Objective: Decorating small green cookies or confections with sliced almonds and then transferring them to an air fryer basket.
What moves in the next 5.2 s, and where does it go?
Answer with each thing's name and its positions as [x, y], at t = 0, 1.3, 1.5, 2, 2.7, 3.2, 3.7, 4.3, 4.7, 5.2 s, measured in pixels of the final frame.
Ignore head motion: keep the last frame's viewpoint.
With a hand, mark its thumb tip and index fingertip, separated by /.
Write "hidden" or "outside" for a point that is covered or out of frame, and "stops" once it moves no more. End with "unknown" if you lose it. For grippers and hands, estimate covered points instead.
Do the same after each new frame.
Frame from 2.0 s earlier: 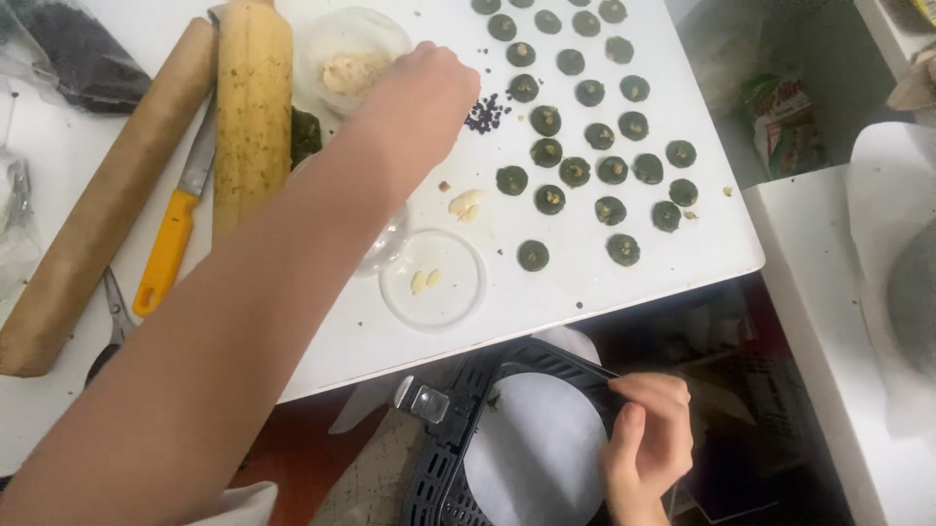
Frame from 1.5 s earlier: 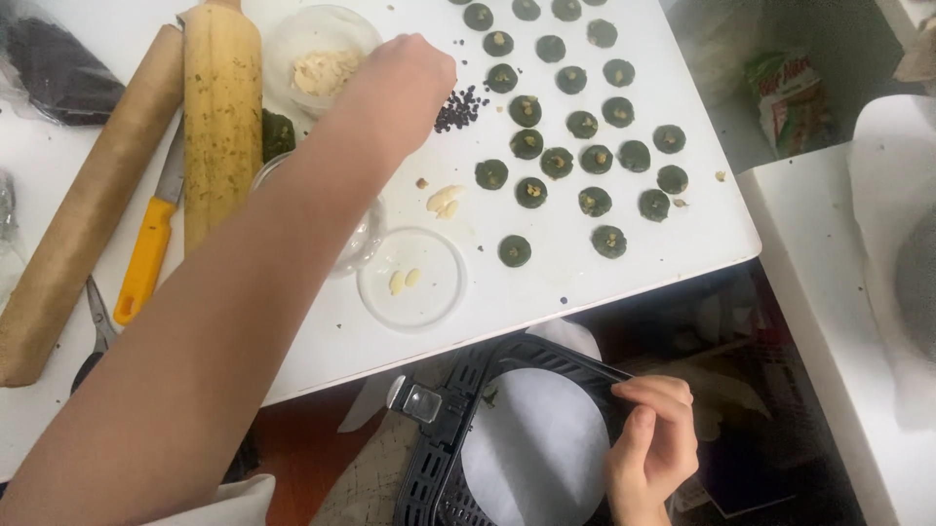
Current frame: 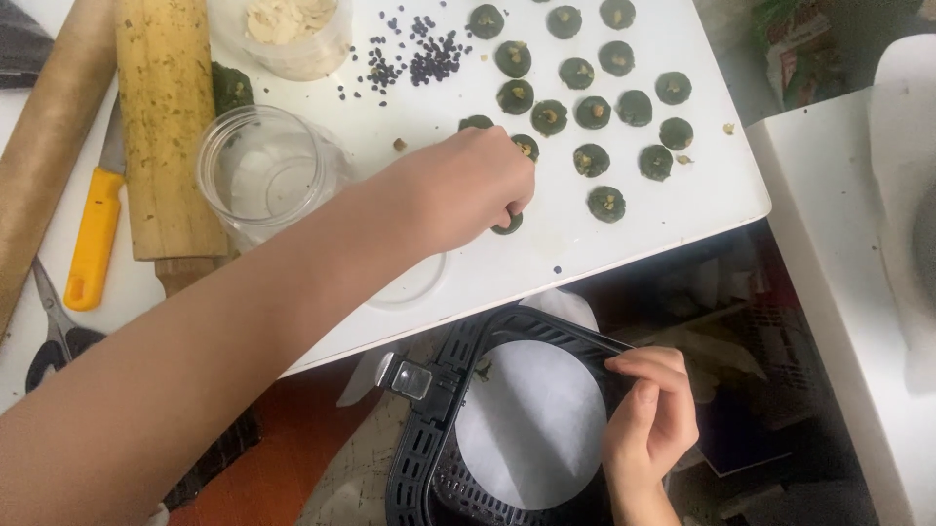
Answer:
almond slice: [376, 259] [376, 259] [376, 259] [376, 259] [376, 259] hidden hidden hidden hidden [505, 203]
left hand: [490, 210]/[464, 203] [502, 192]/[506, 188] [494, 189]/[497, 185] [327, 177]/[318, 116] [346, 168]/[345, 160] [376, 260]/[406, 235] [346, 291]/[357, 247] [372, 272]/[373, 240] [427, 256]/[424, 240] [443, 248]/[445, 199]
right hand: [641, 374]/[622, 361] [622, 353]/[621, 346] [580, 291]/[592, 279] [518, 237]/[524, 228] [542, 199]/[538, 199] [589, 179]/[582, 180] [584, 183]/[578, 182] [582, 186]/[576, 183] [500, 243]/[502, 226] [514, 218]/[524, 210]

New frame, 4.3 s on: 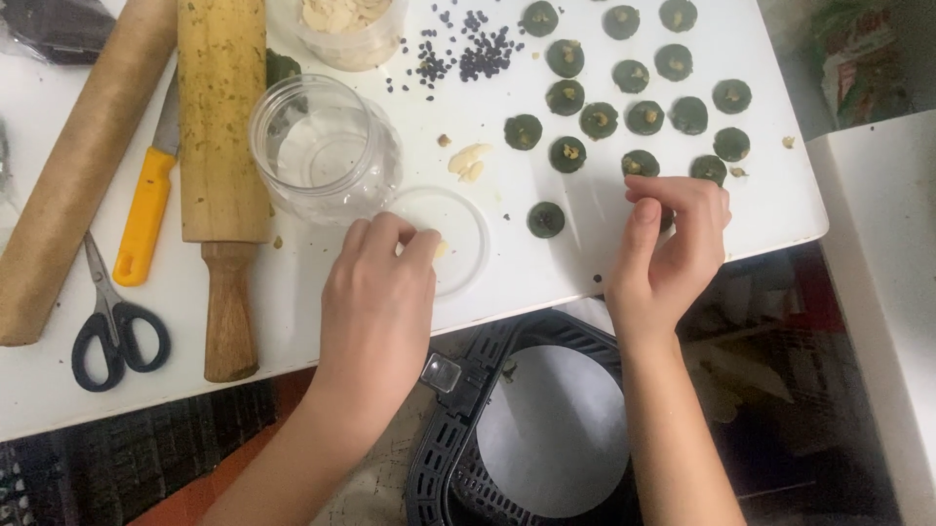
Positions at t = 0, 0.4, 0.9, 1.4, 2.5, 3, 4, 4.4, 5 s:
left hand: [421, 268]/[424, 238] [479, 256]/[477, 240] [495, 248]/[501, 201] [501, 240]/[524, 191] [448, 186]/[468, 144] [464, 154]/[476, 154] [545, 256]/[551, 240] stops
right hand: [637, 193]/[629, 191] [550, 246]/[554, 230] [562, 222]/[572, 215] [563, 213]/[573, 209] [585, 223]/[591, 215] [615, 239]/[623, 235] [564, 239]/[575, 227] [561, 233]/[572, 220] [559, 233]/[570, 220]

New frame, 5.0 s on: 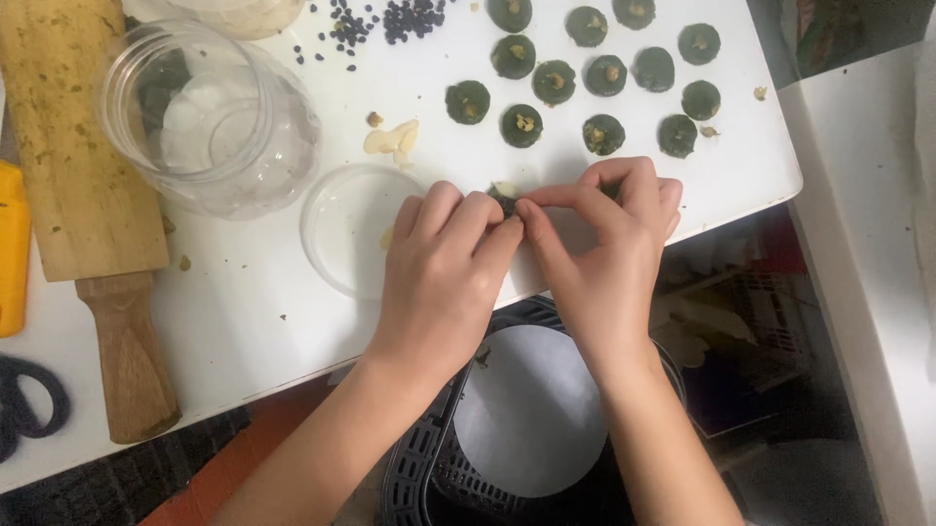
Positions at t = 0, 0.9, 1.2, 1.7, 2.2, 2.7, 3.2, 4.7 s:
almond slice: [386, 238] [386, 238] [386, 238] [386, 238] [386, 238] hidden hidden [502, 206]
left hand: [506, 247]/[516, 220] [344, 233]/[336, 201] [353, 241]/[356, 202] [378, 263]/[382, 242] [391, 258]/[398, 222] [428, 242]/[429, 226] [479, 240]/[485, 238] [472, 243]/[490, 213]
right hand: [522, 215]/[535, 201] [514, 247]/[531, 222] [511, 244]/[525, 226] [541, 214]/[545, 212] [555, 212]/[555, 221] [563, 204]/[563, 217] [573, 201]/[572, 205] [567, 206]/[565, 210]

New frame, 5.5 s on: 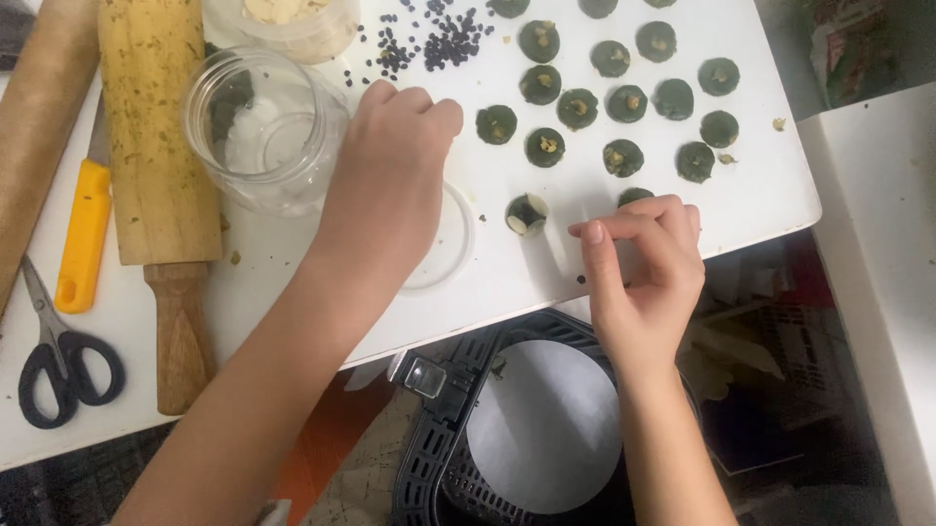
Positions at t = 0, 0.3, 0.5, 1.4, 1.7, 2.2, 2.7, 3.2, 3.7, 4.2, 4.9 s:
round green cookie: [526, 215] [526, 215] [526, 215] [526, 215] [526, 215] [526, 215] [526, 215] [528, 210] [527, 212] [527, 217] [554, 211]
almond slice: [537, 205] [537, 205] [537, 205] [537, 205] [537, 205] [537, 205] [537, 205] [542, 202] [542, 204] [539, 213] [569, 207]
almond slice: hidden hidden hidden [510, 197] [518, 197] [522, 199] [521, 200] [521, 200] [519, 200] [516, 208] [547, 199]
left hand: [415, 146]/[440, 143] [429, 148]/[432, 162] [433, 165]/[425, 175] [510, 190]/[507, 188] [511, 195]/[505, 197] [514, 199]/[507, 205] [509, 221]/[526, 206] [468, 240]/[487, 186] [432, 278]/[441, 218] [419, 294]/[426, 235] [440, 302]/[451, 250]
right hand: [583, 226]/[581, 230] [583, 229]/[580, 233] [582, 230]/[580, 233] [582, 227]/[578, 231] [576, 227]/[575, 231] [569, 229]/[571, 217] [528, 244]/[552, 195] [511, 233]/[544, 197] [513, 230]/[544, 199] [510, 237]/[535, 192] [533, 231]/[548, 205]

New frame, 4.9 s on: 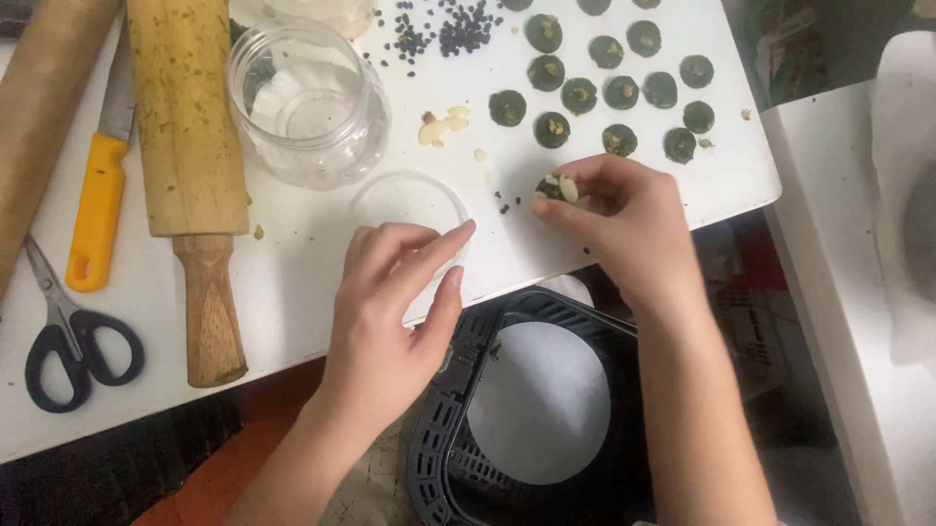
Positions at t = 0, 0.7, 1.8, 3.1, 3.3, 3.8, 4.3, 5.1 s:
round green cookie: [556, 191] [488, 269] [429, 300] [473, 305] [487, 310] [507, 317] [549, 362] [544, 345]
almond slice: [567, 188] [498, 260] [439, 290] [483, 296] [499, 309] [533, 336] [562, 359] hidden
almond slice: hidden [480, 279] [422, 312] [467, 315] [484, 318] [503, 326] [537, 364] hidden
almond slice: hidden [502, 281] [447, 314] [487, 316] [500, 323] [524, 349] [544, 370] hidden
almond slice: [550, 180] [484, 256] [427, 290] [470, 291] [487, 292] [504, 300] hidden hidden
left hand: [459, 277]/[472, 225] [435, 243]/[500, 221] [379, 299]/[444, 255] [432, 294]/[489, 258] [451, 294]/[506, 261] [469, 297]/[525, 266] [521, 333]/[565, 321] [541, 319]/[551, 332]
right hand: [539, 210]/[550, 186] [507, 261]/[490, 263] [501, 219]/[509, 202] [505, 289]/[521, 273] [500, 307]/[511, 288] [523, 321]/[528, 299] [686, 363]/[649, 367] [681, 386]/[636, 386]

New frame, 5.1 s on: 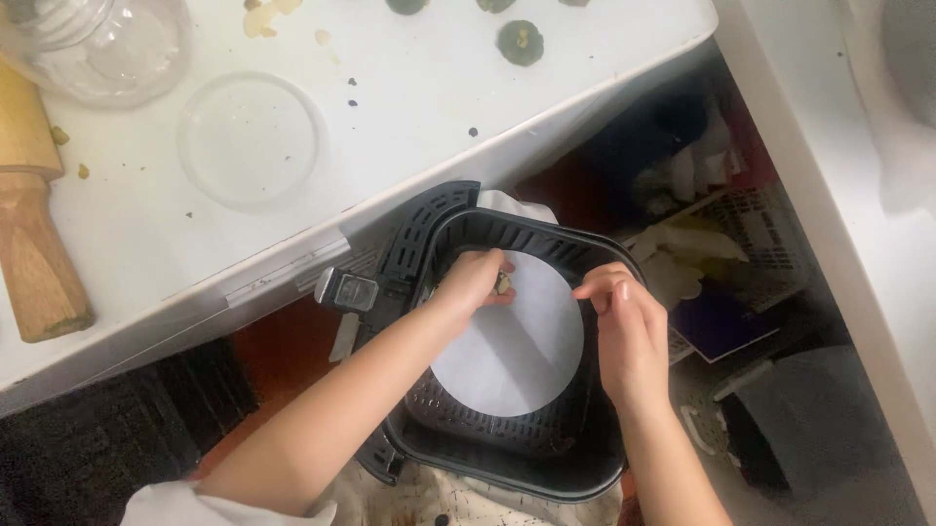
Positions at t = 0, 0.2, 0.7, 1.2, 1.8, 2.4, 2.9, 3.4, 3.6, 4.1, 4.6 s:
round green cookie: [502, 283] [500, 283] [505, 279] hidden hidden hidden [489, 290] [481, 280] stops
left hand: [498, 258]/[515, 272] [501, 252]/[509, 269] [502, 294]/[509, 280] [493, 285]/[509, 276] [492, 283]/[502, 268] [472, 273]/[496, 246] [417, 275]/[411, 245] [432, 285]/[424, 252] stops
right hand: [618, 285]/[578, 299] [618, 287]/[578, 300] [618, 287]/[579, 302] [618, 288]/[577, 301] [606, 289]/[570, 303] [527, 314]/[525, 286] [499, 305]/[507, 281] [488, 295]/[498, 274] [487, 292]/[496, 271] stops

